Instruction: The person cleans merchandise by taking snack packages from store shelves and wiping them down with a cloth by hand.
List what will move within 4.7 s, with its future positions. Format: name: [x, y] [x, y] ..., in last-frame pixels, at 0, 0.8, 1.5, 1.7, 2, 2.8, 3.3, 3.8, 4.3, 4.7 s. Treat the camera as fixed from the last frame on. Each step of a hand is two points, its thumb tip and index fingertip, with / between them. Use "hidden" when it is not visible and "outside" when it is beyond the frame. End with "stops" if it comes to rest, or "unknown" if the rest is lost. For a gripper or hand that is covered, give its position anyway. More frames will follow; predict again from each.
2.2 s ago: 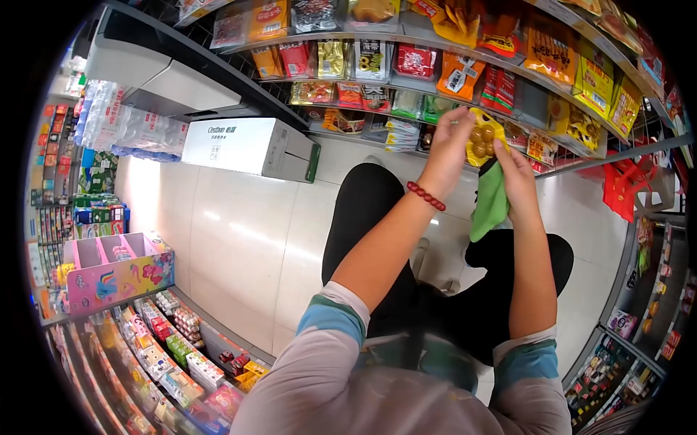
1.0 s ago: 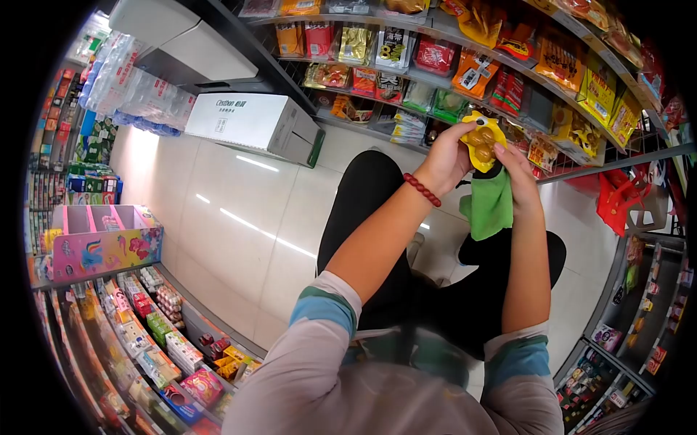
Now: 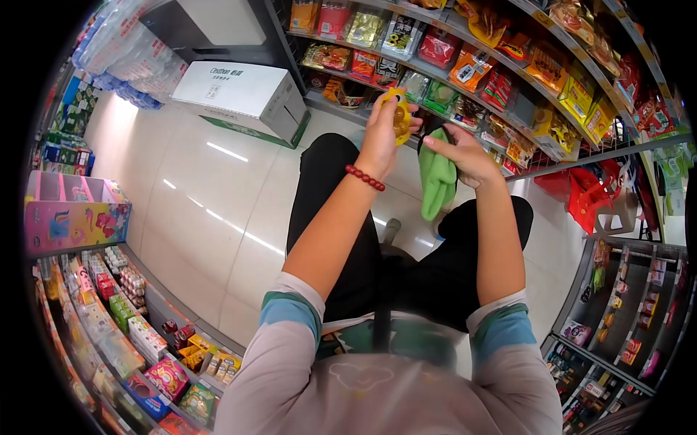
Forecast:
yellow quail egg snack pouch: [400, 116] [423, 117] [422, 114] [428, 116] [436, 110] [434, 111] [438, 113] [454, 114] [452, 127] [449, 113]
green cleaning cloth: [437, 174] [441, 161] [453, 173] [458, 172] [464, 164] [454, 169] [457, 175] [467, 166] [471, 173] [472, 173]
left hand: [393, 97]/[406, 90] [418, 87]/[434, 94] [438, 93]/[448, 98] [433, 92]/[448, 99] [435, 92]/[451, 98] [433, 90]/[449, 100] [447, 101]/[455, 102] [459, 114]/[458, 121] [454, 114]/[459, 121] [449, 101]/[454, 105]
right hand: [429, 137]/[428, 131] [454, 133]/[444, 127] [444, 131]/[436, 129] [450, 128]/[440, 125] [464, 117]/[456, 121] [450, 132]/[440, 136] [454, 120]/[449, 131] [469, 114]/[455, 119] [467, 115]/[453, 123] [464, 118]/[456, 125]

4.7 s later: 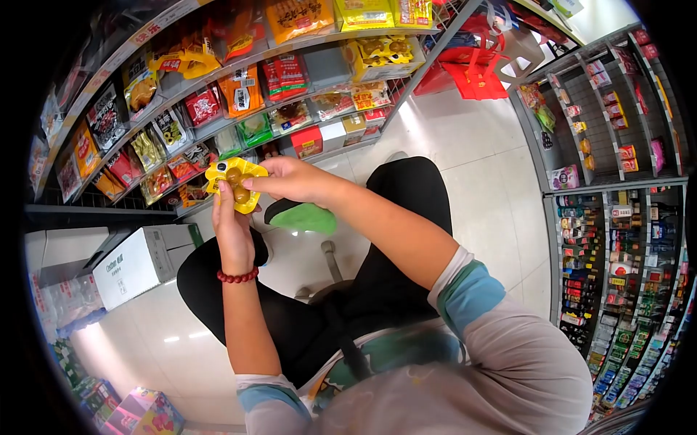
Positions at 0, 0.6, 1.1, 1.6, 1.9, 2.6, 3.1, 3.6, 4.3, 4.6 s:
yellow quail egg snack pouch: [236, 184] [266, 132] [379, 51] stops
green cleaning cloth: [302, 217] [300, 195] [389, 97] [379, 110] [371, 112] [267, 195] [257, 197] [251, 221] [257, 234] [264, 241]
red snack packet with white back: [286, 78] [286, 78] [286, 78] [286, 78] [286, 78] [286, 78] [286, 78] [298, 68] [250, 165] [275, 167]
left hand: [218, 185]/[234, 171] [234, 184]/[255, 191] [250, 193]/[268, 201] [262, 190]/[278, 200] [258, 194]/[274, 204] [256, 192]/[257, 182] [235, 192]/[244, 186] [238, 198]/[246, 176] [232, 175]/[251, 176] [250, 184]/[270, 180]
right hand: [244, 183]/[249, 191] [269, 125]/[269, 132] [396, 42]/[391, 55] [380, 55]/[403, 60] [373, 57]/[381, 60] [267, 129]/[271, 119] [264, 107]/[279, 90] [299, 76]/[305, 68] [265, 161]/[261, 163] [267, 158]/[264, 166]

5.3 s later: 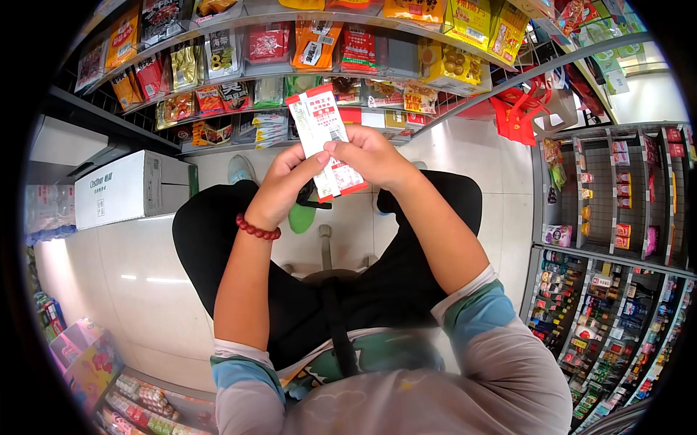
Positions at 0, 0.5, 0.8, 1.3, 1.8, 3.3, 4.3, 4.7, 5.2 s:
green cleaning cloth: [302, 211] [295, 206] [294, 214] [298, 201] [299, 201] [339, 161] [308, 174] [339, 154] [326, 167]
red snack packet with white back: [327, 141] [308, 130] [314, 115] [320, 126] [320, 131] [251, 125] [296, 125] [312, 150] [300, 152]
left hand: [323, 155]/[333, 148] [315, 139]/[321, 130] [335, 159]/[324, 148] [304, 131]/[310, 141] [301, 132]/[308, 137] [252, 121]/[250, 113] [276, 120]/[307, 125] [312, 131]/[320, 127] [291, 128]/[310, 125]
right hand: [326, 146]/[313, 146] [325, 132]/[335, 125] [321, 142]/[315, 139] [339, 114]/[334, 126] [334, 117]/[330, 131] [342, 137]/[346, 127] [301, 169]/[301, 143] [333, 126]/[345, 110] [319, 149]/[327, 123]

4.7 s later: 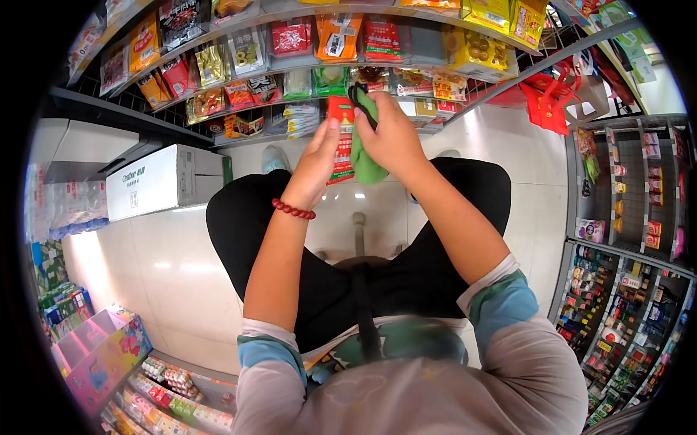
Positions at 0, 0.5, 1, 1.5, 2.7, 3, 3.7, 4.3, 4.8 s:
green cleaning cloth: [366, 141] [353, 154] [364, 189] [389, 193] [387, 183] [387, 185] [384, 188] [354, 141] [347, 208]
red snack packet with white back: [341, 138] [330, 140] [313, 129] [322, 122] [326, 116] [325, 118] [313, 137] [326, 151] [310, 151]
left hand: [338, 120]/[346, 116] [318, 118]/[337, 114] [292, 115]/[322, 106] [314, 122]/[308, 106] [305, 116]/[307, 115] [306, 116]/[307, 116] [303, 116]/[311, 103] [316, 120]/[327, 113] [288, 118]/[302, 108]
right hand: [359, 114]/[370, 98] [346, 137]/[352, 112] [336, 157]/[334, 150] [337, 147]/[344, 140] [343, 137]/[348, 134] [341, 139]/[345, 136] [335, 151]/[339, 154] [356, 121]/[358, 101] [327, 178]/[326, 160]

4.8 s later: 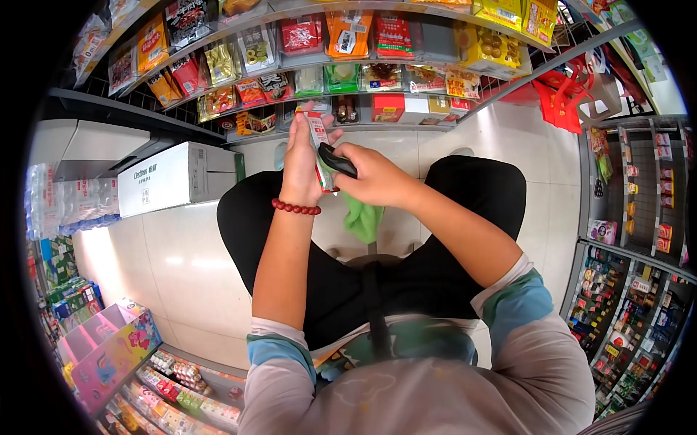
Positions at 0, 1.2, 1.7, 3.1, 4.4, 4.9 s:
green cleaning cloth: [358, 207] [401, 189] [373, 171] [405, 80] [384, 78] [372, 71]
red snack packet with white back: [321, 149] [298, 146] [339, 86] [399, 25] [392, 34] [392, 34]
left hand: [299, 116]/[314, 106] [266, 117]/[271, 108] [319, 109]/[324, 98] [356, 121]/[357, 111] [356, 68]/[357, 58] [353, 68]/[353, 58]
right hand: [339, 176]/[337, 158] [337, 186]/[350, 165] [360, 116]/[350, 116] [412, 31]/[403, 39] [379, 37]/[401, 46] [359, 27]/[372, 25]

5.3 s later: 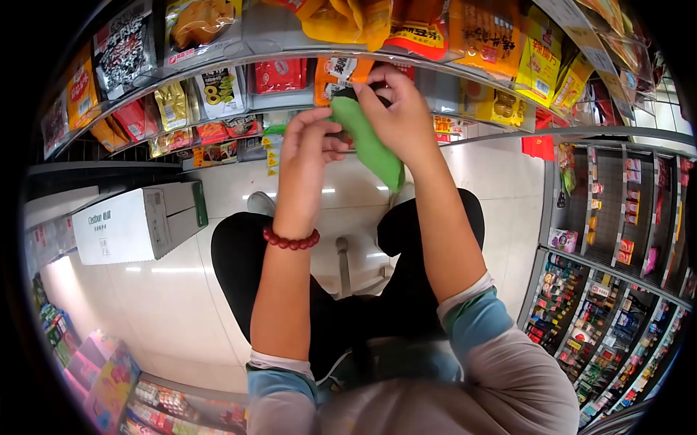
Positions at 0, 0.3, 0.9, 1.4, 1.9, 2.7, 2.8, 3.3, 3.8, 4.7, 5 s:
green cleaning cloth: [367, 139] [378, 177] [392, 299] [394, 308] [407, 296] [380, 297] [380, 295] [382, 285] [405, 271] stops
orange twin snack packet: [342, 78] [328, 134] [352, 209] [348, 233] [343, 218] [338, 218] [348, 208] [362, 209] [362, 205] [368, 222] [368, 219]
left hand: [319, 122]/[328, 113] [294, 117]/[330, 121] [340, 222]/[352, 198] [335, 245]/[347, 227] [292, 221]/[337, 191] [323, 212]/[354, 196] [329, 209]/[353, 195] [354, 219]/[362, 205] [356, 222]/[364, 205] [354, 222]/[365, 206] [369, 231]/[367, 209]
right hand: [360, 90]/[366, 86] [364, 144]/[363, 134] [373, 254]/[358, 242] [375, 271]/[364, 261] [374, 260]/[379, 241] [359, 258]/[345, 247] [365, 252]/[350, 240] [376, 235]/[359, 229] [388, 218]/[384, 204] [401, 221]/[392, 213] [390, 225]/[386, 208]

